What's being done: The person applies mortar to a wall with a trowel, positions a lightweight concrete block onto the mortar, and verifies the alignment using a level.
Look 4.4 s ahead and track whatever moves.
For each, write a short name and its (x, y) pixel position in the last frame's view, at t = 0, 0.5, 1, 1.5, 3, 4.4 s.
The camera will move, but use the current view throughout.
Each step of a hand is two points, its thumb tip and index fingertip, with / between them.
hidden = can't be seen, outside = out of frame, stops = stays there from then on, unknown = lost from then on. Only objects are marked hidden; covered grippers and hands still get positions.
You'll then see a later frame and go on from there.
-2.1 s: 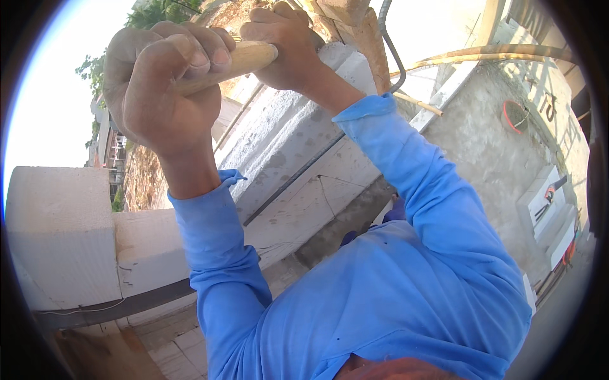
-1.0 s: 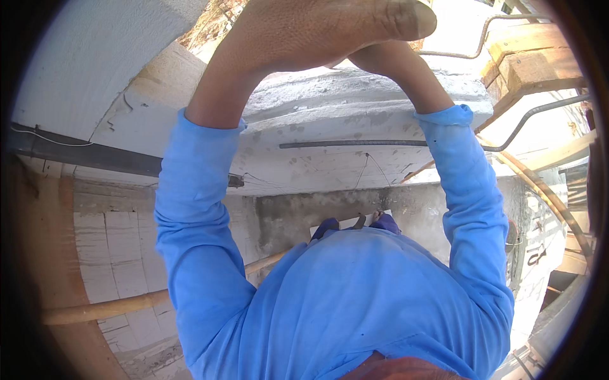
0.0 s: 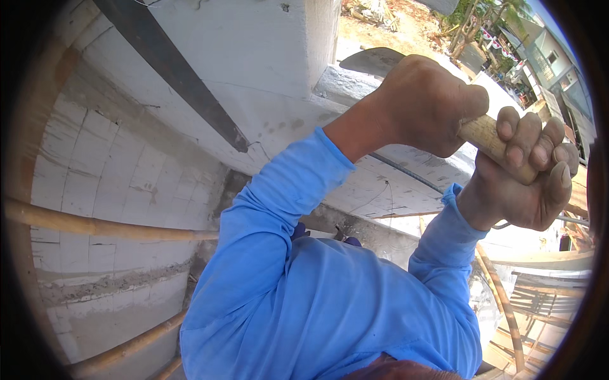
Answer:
wooden-handled steel trowel: (468, 126) (459, 120) (445, 114) (490, 141) (454, 73) (491, 104)
left hand: (456, 123)/(461, 112) (451, 116)/(449, 109) (438, 114)/(437, 104) (478, 142)/(478, 131) (444, 79)/(446, 68) (473, 103)/(472, 93)
right hand: (560, 160)/(564, 153) (557, 161)/(554, 154) (534, 146)/(535, 131) (562, 177)/(563, 159) (513, 62)/(520, 77) (565, 117)/(560, 115)

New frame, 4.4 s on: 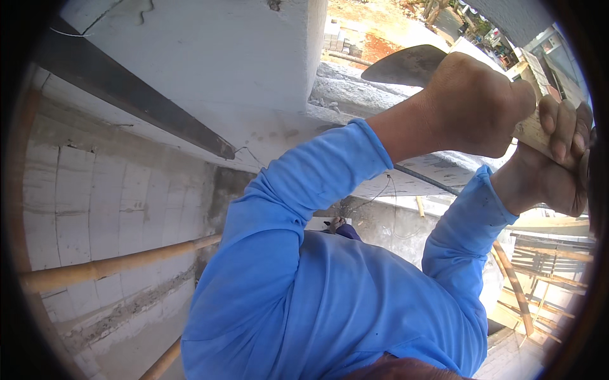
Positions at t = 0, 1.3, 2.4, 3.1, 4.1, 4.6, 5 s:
wooden-handled steel trowel: (520, 127) (525, 148) (473, 144) (492, 147) (447, 141) (474, 135) (512, 173)
left hand: (497, 117)/(498, 108) (513, 139)/(513, 133) (466, 134)/(466, 128) (472, 138)/(479, 131) (446, 133)/(447, 126) (466, 130)/(472, 123) (509, 164)/(509, 159)
right hand: (588, 161)/(586, 162) (577, 175)/(580, 176) (543, 212)/(556, 204) (552, 199)/(562, 193) (528, 201)/(534, 195) (552, 201)/(561, 200) (565, 222)/(570, 216)

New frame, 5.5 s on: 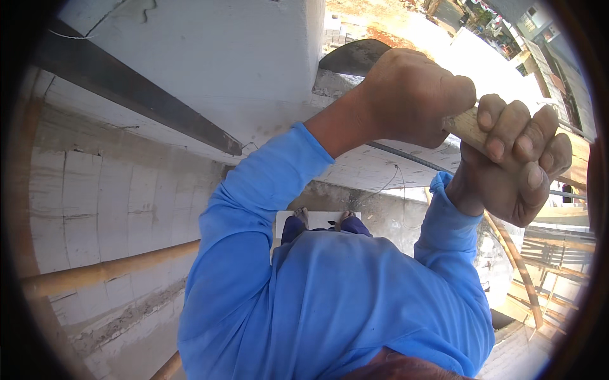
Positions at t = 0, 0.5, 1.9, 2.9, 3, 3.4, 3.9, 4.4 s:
wooden-handled steel trowel: (455, 123) (454, 110) (495, 144) (492, 143) (513, 163) (571, 203) (544, 180) (538, 249)
left hand: (444, 114)/(452, 104) (447, 108)/(454, 100) (486, 135)/(494, 129) (479, 133)/(487, 129) (504, 148)/(507, 148) (558, 185)/(564, 184) (536, 171)/(538, 169) (519, 128)/(500, 114)
right hand: (536, 178)/(546, 173) (534, 163)/(546, 161) (555, 207)/(564, 209) (541, 186)/(550, 184) (555, 204)/(561, 200) unknown

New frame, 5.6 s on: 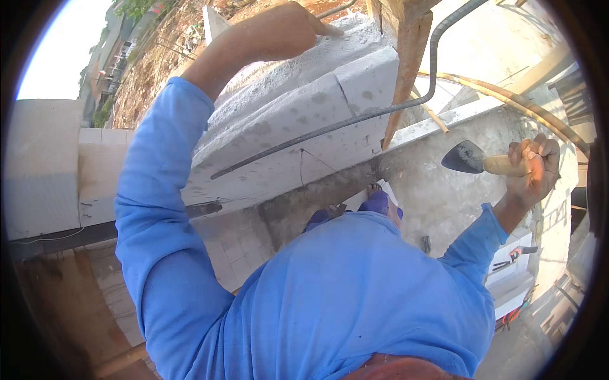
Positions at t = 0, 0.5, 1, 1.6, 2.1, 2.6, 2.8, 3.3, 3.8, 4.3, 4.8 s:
wooden-handled steel trowel: (486, 163) (487, 159) (504, 136) (270, 40) (235, 39) (260, 13) (270, 16) (284, 27) (223, 40) (253, 4) (270, 2)
left hand: (300, 38)/(286, 41) (250, 66)/(247, 71) (342, 42)/(342, 24) (212, 89)/(233, 63) (191, 70)/(198, 47) (165, 30)/(166, 9) (136, 45)/(142, 49) (140, 56)/(136, 49) (112, 92)/(122, 54) (103, 36)/outside outside

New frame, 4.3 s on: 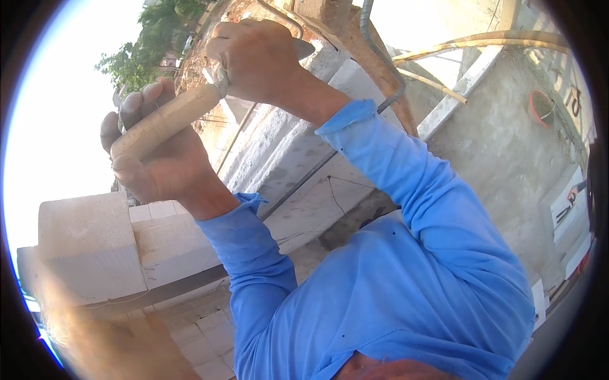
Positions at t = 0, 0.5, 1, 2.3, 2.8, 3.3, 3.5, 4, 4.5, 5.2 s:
wooden-handled steel trowel: (215, 88) (226, 81) (200, 124) (224, 132) (243, 114) (193, 164) (230, 129) (207, 153) (194, 150) (199, 115)
left hand: (120, 160)/(115, 116) (135, 120)/(135, 119) (130, 122)/(135, 118) (144, 200)/(140, 188) (157, 165)/(165, 159) (134, 213)/(117, 203) (161, 190)/(150, 183) (146, 214)/(131, 206) (128, 205)/(120, 201) (124, 160)/(118, 158)
right hand: (223, 66)/(220, 60) (227, 62)/(227, 53) (204, 114)/(215, 109) (221, 100)/(228, 100) (232, 93)/(243, 89) (199, 126)/(203, 123) (224, 104)/(233, 103) (205, 121)/(213, 118) (199, 120)/(203, 119) (207, 85)/(210, 83)

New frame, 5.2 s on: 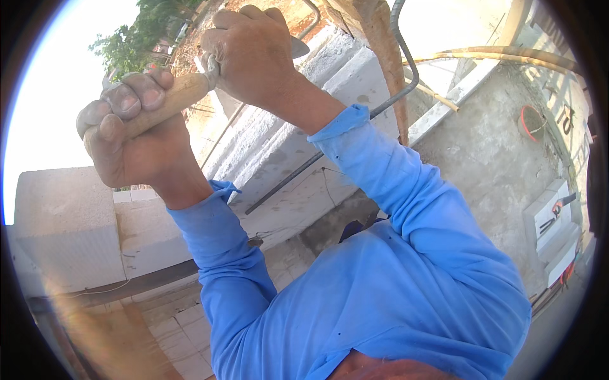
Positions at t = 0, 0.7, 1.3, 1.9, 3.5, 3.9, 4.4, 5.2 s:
wooden-handled steel trowel: (206, 80) (230, 57) (172, 202) (463, 82) hidden (528, 117) (501, 119) (327, 90)
left hand: (114, 118)/(108, 112) (135, 92)/(136, 79) (99, 312)/(82, 243) (217, 199)/(216, 215) (248, 198)/(223, 188) (267, 184)/(251, 173) (369, 104)/(341, 61) (188, 205)/(246, 26)
right hand: (215, 54)/(219, 52) (236, 44)/(238, 39) (182, 183)/(181, 176) (418, 66)/(398, 71) (583, 131)/(576, 122) (483, 89)/(482, 85) (469, 107)/(469, 103) (333, 69)/(328, 58)

